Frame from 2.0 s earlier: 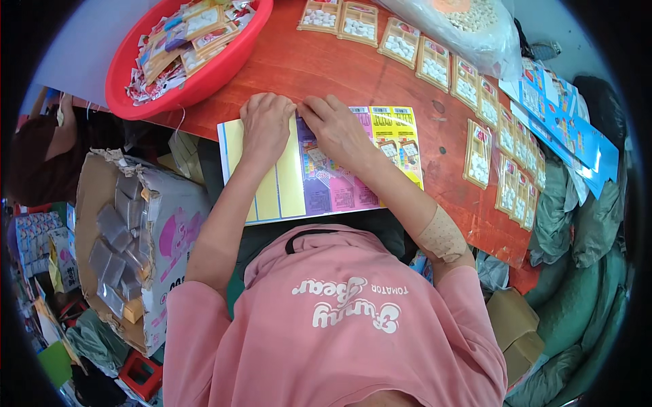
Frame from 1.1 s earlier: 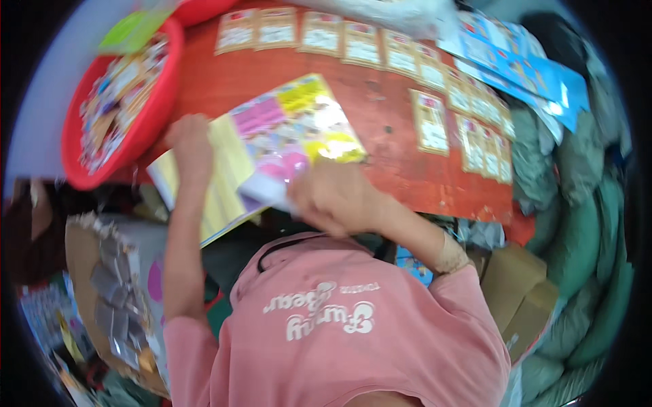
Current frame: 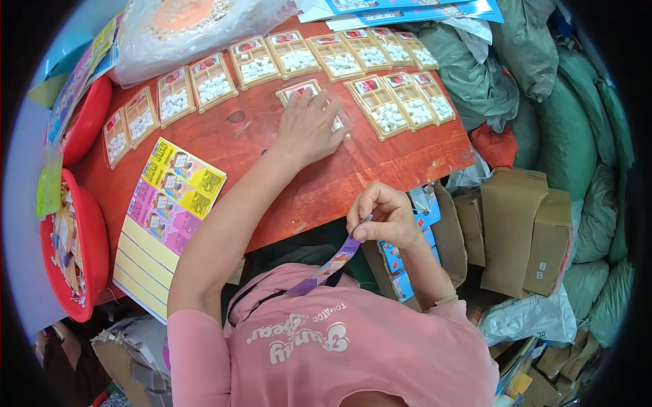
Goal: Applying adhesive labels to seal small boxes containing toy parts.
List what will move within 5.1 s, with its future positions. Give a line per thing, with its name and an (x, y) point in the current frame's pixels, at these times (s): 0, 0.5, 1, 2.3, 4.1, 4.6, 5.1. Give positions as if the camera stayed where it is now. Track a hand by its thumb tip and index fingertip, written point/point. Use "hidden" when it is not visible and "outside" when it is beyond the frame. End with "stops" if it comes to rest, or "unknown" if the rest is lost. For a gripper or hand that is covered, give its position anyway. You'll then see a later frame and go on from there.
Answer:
purple label strip: (331, 267) (337, 249) (327, 224) (298, 190) (220, 250) (202, 263) (205, 265)
small tan box of white toy parts: (314, 110) (308, 161) (297, 205) (299, 200) (224, 262) (206, 276) (204, 276)
left hand: (343, 130)/(335, 100) (326, 198)/(323, 168) (256, 220)/(269, 199) (268, 201)/(258, 186) (215, 248)/(236, 252) (206, 261)/(225, 273) (202, 262)/(226, 276)
right hand: (353, 234)/(367, 214) (376, 222)/(385, 191) (340, 184)/(348, 166) (324, 178)/(339, 166) (218, 250)/(224, 251) (206, 261)/(213, 259) (209, 258)/(211, 243)

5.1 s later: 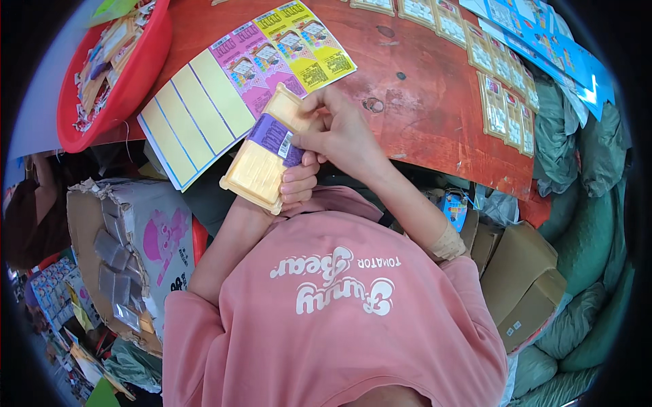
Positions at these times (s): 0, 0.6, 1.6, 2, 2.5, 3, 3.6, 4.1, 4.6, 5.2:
purple label strip: (275, 139) (263, 116) (265, 101) (298, 100) (307, 103) (303, 104) (311, 102) (306, 105) (307, 113) (300, 85)
small tan box of white toy parts: (269, 151) (264, 143) (291, 123) (304, 112) (311, 112) (308, 114) (317, 112) (315, 115) (313, 118) (302, 94)
left hand: (279, 133)/(302, 160) (265, 120)/(306, 145) (264, 110)/(301, 91) (267, 96)/(302, 87) (289, 103)/(314, 92) (287, 105)/(311, 94) (304, 103)/(314, 92) (310, 103)/(312, 94) (323, 120)/(313, 96) (308, 103)/(300, 74)
right hand: (292, 132)/(305, 119) (295, 140)/(303, 121) (318, 123)/(326, 111) (330, 110)/(337, 106) (333, 100)/(337, 96) (326, 109)/(327, 104) (330, 96)/(328, 95) (323, 101)/(327, 103) (312, 100)/(322, 78) (322, 92)/(329, 60)

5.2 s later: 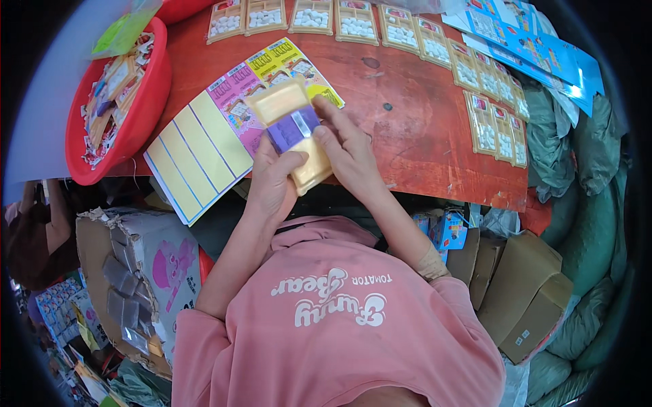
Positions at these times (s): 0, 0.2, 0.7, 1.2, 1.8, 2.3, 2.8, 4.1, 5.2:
sheet of colorful adhesive labels: (236, 124) (236, 124) (236, 124) (243, 127) (286, 156) (300, 167) (298, 166) (253, 117) (253, 117)
purple label strip: (293, 127) (289, 104) (298, 85) hidden hidden hidden hidden hidden hidden
pink label strip: (239, 113) (239, 113) (239, 113) (239, 113) (239, 113) (307, 159) (307, 159) (466, 224) (440, 247)
small tan box of white toy parts: (295, 135) (293, 111) (297, 90) (110, 71) hidden hidden hidden hidden hidden
small tan box of white toy parts: (482, 123) (482, 123) (482, 123) (482, 123) (482, 123) (482, 123) (482, 123) (477, 129) (427, 133)
left hand: (301, 144)/(293, 115) (257, 112)/(291, 91) (288, 88)/(277, 73) (96, 78)/(101, 73) (251, 122)/(236, 115) (260, 122)/(252, 126) (256, 122)/(248, 125) (473, 153)/(479, 121) (451, 171)/(447, 132)
right hand: (313, 133)/(319, 100) (295, 156)/(308, 105) (319, 111)/(310, 97) (293, 142)/(289, 107) (335, 195)/(339, 156) (294, 124)/(275, 108) (294, 126)/(274, 113) (469, 236)/(478, 220) (439, 256)/(443, 227)

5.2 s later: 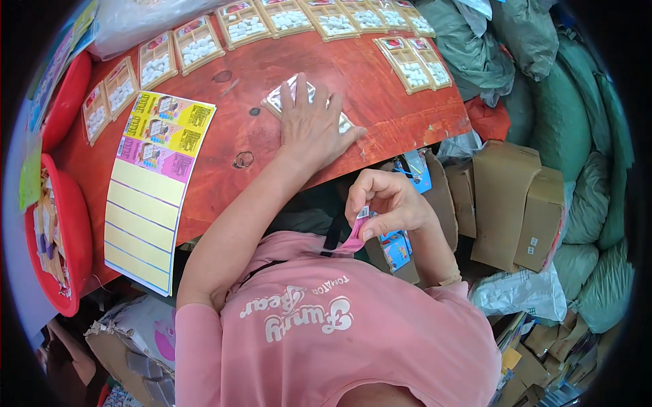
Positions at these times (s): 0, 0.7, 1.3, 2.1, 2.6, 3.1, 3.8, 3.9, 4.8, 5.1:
pink label strip: (350, 240) (335, 187) (237, 122) (268, 115) (290, 126) (298, 132) (292, 136) (279, 147) (225, 219) (225, 217)
small tan box of white toy parts: (309, 110) (297, 140) (296, 142) (300, 148) (301, 146) (301, 146) (299, 145) (288, 155) (231, 222) (231, 221)
left hand: (358, 131)/(335, 94) (269, 155)/(286, 135) (201, 140)/(209, 134) (237, 120)/(246, 118) (263, 129)/(264, 117) (270, 141)/(257, 115) (268, 143)/(261, 126) (258, 156)/(250, 144) (212, 238)/(212, 232) (213, 233)/(213, 228)
right hand: (365, 242)/(358, 207) (348, 183)/(351, 148) (307, 126)/(309, 83) (304, 163)/(301, 116) (329, 109)/(334, 103) (331, 107)/(339, 106) (320, 116)/(334, 111) (306, 126)/(320, 122) (239, 190)/(245, 182) (239, 189)/(245, 181)

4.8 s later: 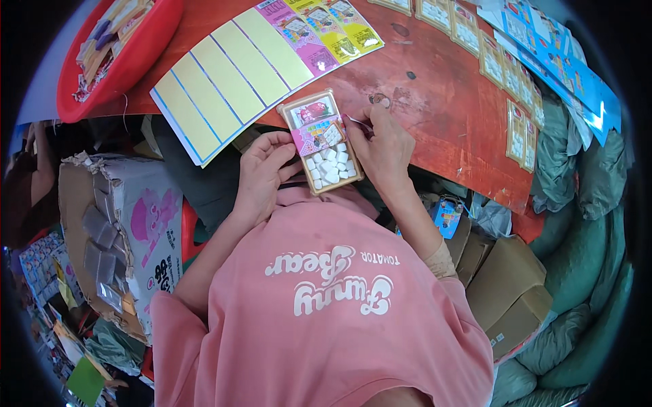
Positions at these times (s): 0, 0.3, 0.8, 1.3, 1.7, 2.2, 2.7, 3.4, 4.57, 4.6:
sheet of colorful adhesive labels: (260, 63) (260, 63) (260, 63) (260, 63) (260, 63) (260, 63) (260, 63) (263, 59) (243, 56) (244, 50)
pink label strip: (318, 135) (320, 134) (316, 134) (260, 116) (248, 117) (246, 128) (195, 105) (78, 57) hidden hidden
pink label strip: (296, 33) (296, 33) (296, 33) (296, 33) (296, 33) (296, 33) (296, 33) (296, 33) (548, 82) (556, 101)
small tan box of white toy parts: (322, 142) (323, 141) (315, 141) (267, 138) (242, 138) (239, 146) (203, 127) (88, 47) hidden hidden
left hand: (290, 143)/(292, 138) (300, 138)/(297, 136) (288, 142)/(297, 130) (254, 140)/(279, 135) (247, 137)/(270, 135) (249, 140)/(275, 142) (182, 116)/(217, 99) (243, 30)/(234, 20) (224, 15)/(218, 16) (221, 14)/(216, 14)
right hand: (350, 122)/(364, 120) (350, 120)/(364, 119) (351, 113)/(355, 118) (278, 113)/(281, 120) (258, 117)/(270, 122) (258, 130)/(279, 129) (273, 83)/(286, 89) (299, 95)/(297, 65) (545, 126)/(551, 126) (548, 133)/(557, 135)

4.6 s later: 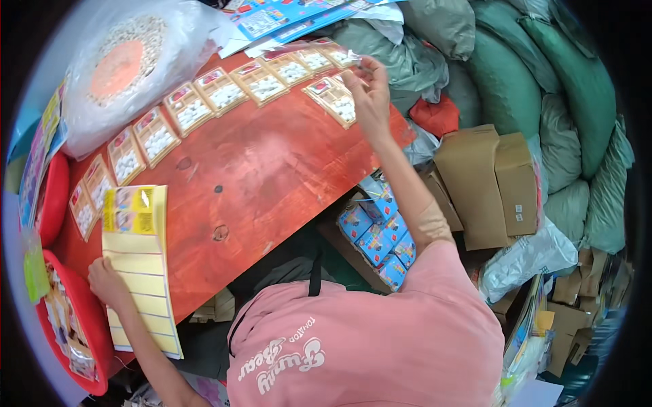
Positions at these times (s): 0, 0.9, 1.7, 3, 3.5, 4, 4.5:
pink label strip: (311, 49) (312, 60) (288, 151) (301, 188) (288, 234) (237, 211) (241, 214)
small tan box of white toy parts: (330, 101) (287, 157) (264, 196) (250, 216) (247, 224) (250, 220) (250, 220)
small tan box of white toy parts: (351, 84) (307, 129) (303, 154) stops
left hand: (103, 262)/(101, 263) (264, 187)/(256, 162) (270, 231)/(255, 203) (286, 246)/(259, 216) (234, 247)/(223, 219) (219, 228)/(215, 220) (228, 231)/(221, 225)
right hand: (342, 73)/(352, 62) (302, 130)/(312, 97) (295, 162)/(303, 143) (340, 150)/(335, 124) (316, 181)/(304, 149) (259, 169)/(265, 156) (256, 182)/(263, 163)

